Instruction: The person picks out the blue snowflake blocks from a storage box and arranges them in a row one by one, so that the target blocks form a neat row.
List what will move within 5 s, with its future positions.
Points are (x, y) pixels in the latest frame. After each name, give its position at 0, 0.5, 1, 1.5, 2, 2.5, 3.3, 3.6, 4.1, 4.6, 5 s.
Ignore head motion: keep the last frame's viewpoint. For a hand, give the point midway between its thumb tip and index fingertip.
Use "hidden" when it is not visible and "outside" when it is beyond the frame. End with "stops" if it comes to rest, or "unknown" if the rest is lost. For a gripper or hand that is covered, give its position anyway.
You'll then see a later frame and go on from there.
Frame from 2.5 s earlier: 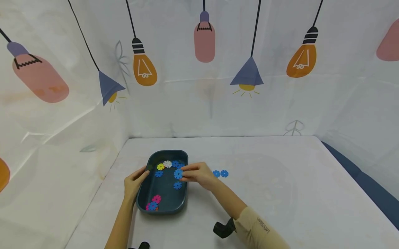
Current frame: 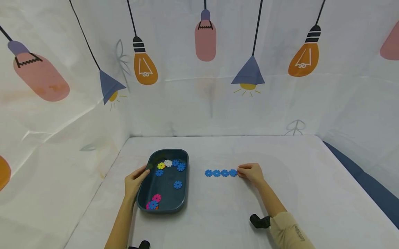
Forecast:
blue snowflake block: (153, 205) (153, 205) (153, 205) (153, 205) (153, 205) (156, 203) (160, 191) (162, 182) (160, 176) (160, 174) (182, 168)
orange snowflake block: hidden hidden hidden hidden hidden hidden (155, 188) (157, 179) (159, 185) stops
right hand: (239, 170) (225, 165) (184, 171) (164, 176) (153, 198) (156, 201) (155, 190) (157, 179) (160, 177) (162, 173) (186, 167)

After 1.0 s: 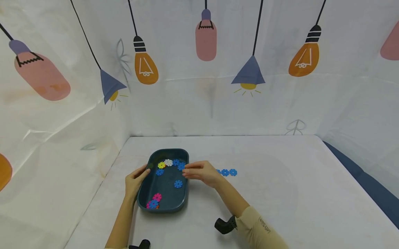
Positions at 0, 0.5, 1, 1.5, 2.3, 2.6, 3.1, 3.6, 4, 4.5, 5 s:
blue snowflake block: (153, 204) (153, 204) (153, 204) (156, 202) (160, 190) (163, 181) (161, 176) (161, 173) (182, 167) (221, 164) (240, 169)
orange snowflake block: hidden hidden hidden hidden (156, 187) (157, 178) (159, 184) stops
right hand: (185, 171) (164, 175) (153, 198) (156, 200) (155, 189) (157, 178) (160, 176) (162, 173) (187, 167) (226, 165) (246, 170)

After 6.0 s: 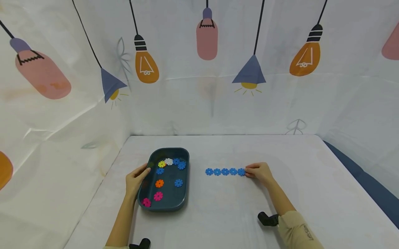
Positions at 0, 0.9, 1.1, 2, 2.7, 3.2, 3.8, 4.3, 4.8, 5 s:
blue snowflake block: (160, 171) (160, 171) (160, 171) (157, 169) (152, 171) (153, 173) stops
right hand: (248, 171) (201, 159) (185, 158) (157, 170) (151, 173) (150, 175) (154, 179) (148, 179) (149, 177) (152, 175)

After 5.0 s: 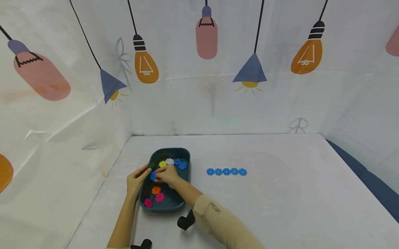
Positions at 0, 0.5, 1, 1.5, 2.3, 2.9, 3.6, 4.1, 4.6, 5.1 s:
blue snowflake block: (153, 176) (163, 170) (192, 165) (230, 165) (254, 172) (251, 172) stops
right hand: (153, 176) (165, 169) (196, 164) (236, 165) (261, 172) (258, 172) (258, 170) (233, 160) (192, 158) (171, 158)

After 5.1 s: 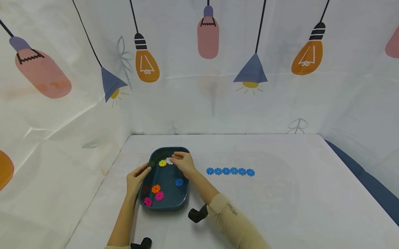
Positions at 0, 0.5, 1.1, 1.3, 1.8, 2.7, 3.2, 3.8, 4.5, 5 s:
blue snowflake block: hidden hidden (168, 174) (160, 181) (155, 184) (149, 194) (155, 182) (169, 172) (211, 164) (234, 163)
right hand: (171, 157) (176, 158) (166, 168) (159, 175) (157, 182) (146, 191) (155, 182) (171, 171) (214, 164) (239, 163)

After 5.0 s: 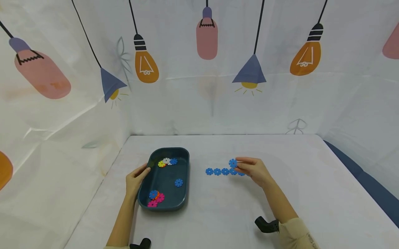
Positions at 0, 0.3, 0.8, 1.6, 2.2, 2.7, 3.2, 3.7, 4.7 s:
blue snowflake block: (233, 163) (247, 166) (261, 171) (259, 174) stops
right hand: (238, 164) (252, 166) (267, 172) (266, 172) (265, 169) (245, 164) (204, 164) (172, 173) (150, 200)

